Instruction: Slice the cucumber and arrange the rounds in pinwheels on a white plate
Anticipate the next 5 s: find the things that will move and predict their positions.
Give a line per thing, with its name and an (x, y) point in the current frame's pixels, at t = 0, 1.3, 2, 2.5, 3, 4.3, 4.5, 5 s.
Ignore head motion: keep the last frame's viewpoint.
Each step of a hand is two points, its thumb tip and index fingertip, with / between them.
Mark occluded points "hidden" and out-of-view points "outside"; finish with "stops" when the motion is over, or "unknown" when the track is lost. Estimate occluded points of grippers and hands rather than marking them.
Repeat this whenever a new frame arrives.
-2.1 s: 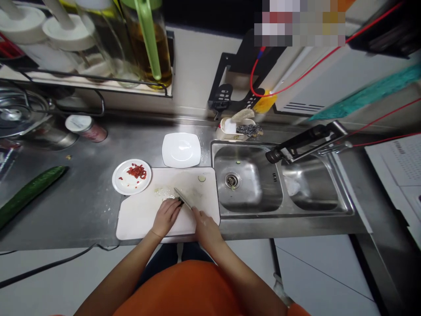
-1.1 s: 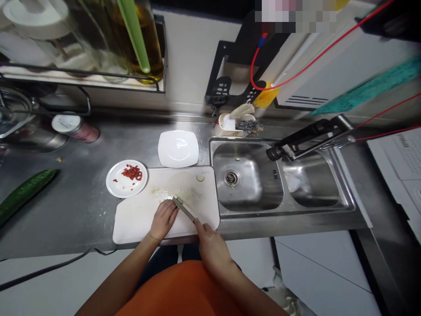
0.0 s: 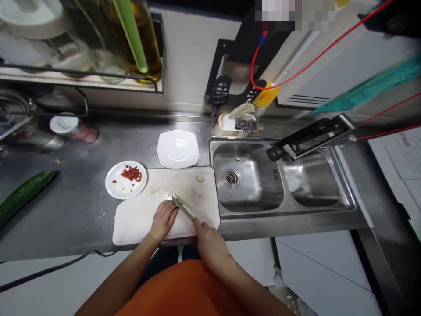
kitchen knife with black handle: (187, 212) (181, 202) (187, 214) (188, 214) (186, 211) (184, 202) (187, 207) (188, 214)
right hand: (205, 232)/(195, 222) (195, 220)/(189, 210) (208, 236)/(196, 221) (208, 235)/(197, 222) (204, 232)/(195, 220) (200, 222)/(192, 212) (204, 228)/(195, 218) (207, 235)/(196, 224)

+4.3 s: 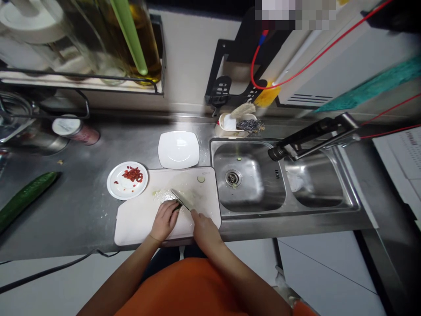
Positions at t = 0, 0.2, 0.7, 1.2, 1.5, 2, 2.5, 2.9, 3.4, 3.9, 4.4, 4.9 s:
kitchen knife with black handle: (185, 203) (187, 208) (189, 215) (188, 214) (187, 211) (185, 207) (181, 203) (185, 201) (187, 209) (187, 213) (186, 210) (183, 206)
right hand: (201, 223)/(192, 213) (205, 228)/(195, 218) (207, 236)/(197, 225) (206, 233)/(197, 223) (204, 231)/(196, 223) (201, 226)/(193, 217) (198, 222)/(190, 213) (201, 221)/(193, 212) (205, 231)/(195, 221) (205, 235)/(196, 224) (203, 230)/(194, 222) (199, 225)/(191, 218)

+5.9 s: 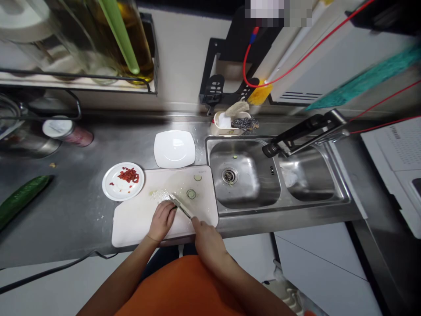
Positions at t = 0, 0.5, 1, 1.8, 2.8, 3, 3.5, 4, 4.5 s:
right hand: (202, 230)/(194, 222) (204, 232)/(194, 224) (201, 230)/(193, 222) (194, 220)/(188, 214) (201, 229)/(193, 221) (202, 232)/(193, 225) (202, 231)/(193, 224) (200, 228)/(191, 222) (196, 223)/(189, 217)

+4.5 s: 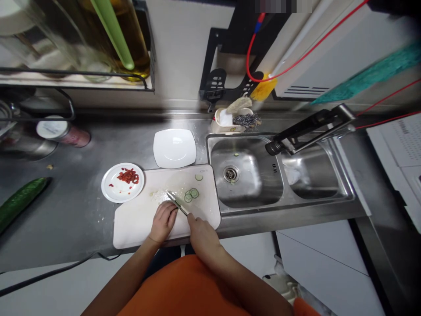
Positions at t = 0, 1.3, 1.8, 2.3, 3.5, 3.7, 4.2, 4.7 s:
right hand: (198, 225)/(191, 218) (205, 234)/(196, 228) (203, 233)/(195, 225) (202, 231)/(194, 225) (199, 222)/(191, 216) (200, 224)/(193, 218) (203, 233)/(194, 227) (202, 231)/(194, 225)

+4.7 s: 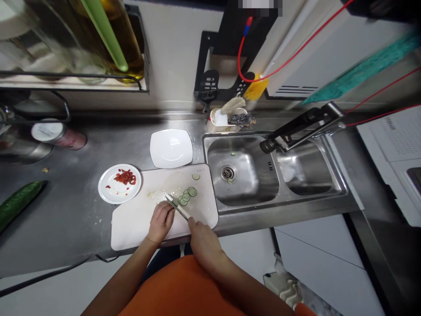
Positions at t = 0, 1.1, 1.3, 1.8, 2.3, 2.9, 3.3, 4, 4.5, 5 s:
kitchen knife with black handle: (182, 211) (179, 208) (178, 206) (176, 202) (175, 201) (190, 206) (194, 206) (204, 225) (194, 223) (190, 214)
short cucumber piece: (172, 207) (172, 207) (172, 207) (173, 207) (171, 209) (117, 217) stops
left hand: (172, 210)/(174, 207) (172, 210)/(174, 207) (172, 210)/(174, 207) (172, 210)/(175, 206) (171, 212)/(172, 206) (122, 214)/(113, 210) (186, 209)/(183, 200) (186, 197)/(182, 194) (164, 197)/(165, 197) (163, 204)/(162, 198)
right hand: (199, 229)/(191, 224) (196, 225)/(189, 221) (195, 223)/(188, 218) (190, 218)/(184, 213) (191, 218)/(184, 212) (198, 215)/(194, 205) (201, 213)/(197, 205) (213, 233)/(206, 226) (205, 230)/(199, 226) (205, 229)/(197, 221)

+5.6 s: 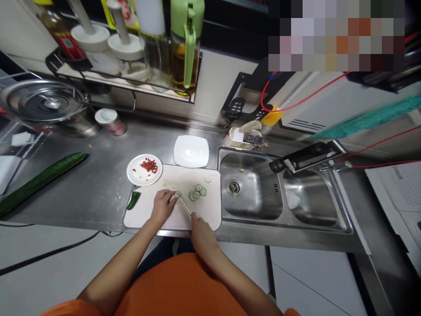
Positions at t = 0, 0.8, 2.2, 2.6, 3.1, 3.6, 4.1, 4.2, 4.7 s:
kitchen knife with black handle: (187, 209) (186, 208) (196, 221) (196, 221) (196, 219) (191, 213) (188, 208) stops
round cucumber slice: (178, 194) (178, 194) (163, 188) stops
round cucumber slice: (192, 197) (192, 197) (192, 197) (195, 194) (181, 195) stops
left hand: (175, 197)/(176, 192) (176, 197)/(176, 192) (190, 193)/(191, 192) (194, 196)/(195, 194) (177, 193)/(179, 194) (175, 197)/(177, 193) stops
right hand: (200, 226)/(193, 217) (196, 226)/(191, 214) (210, 237)/(200, 228) (210, 238)/(200, 228) (210, 237)/(201, 225) (204, 231)/(197, 218) (201, 228)/(194, 215) stops

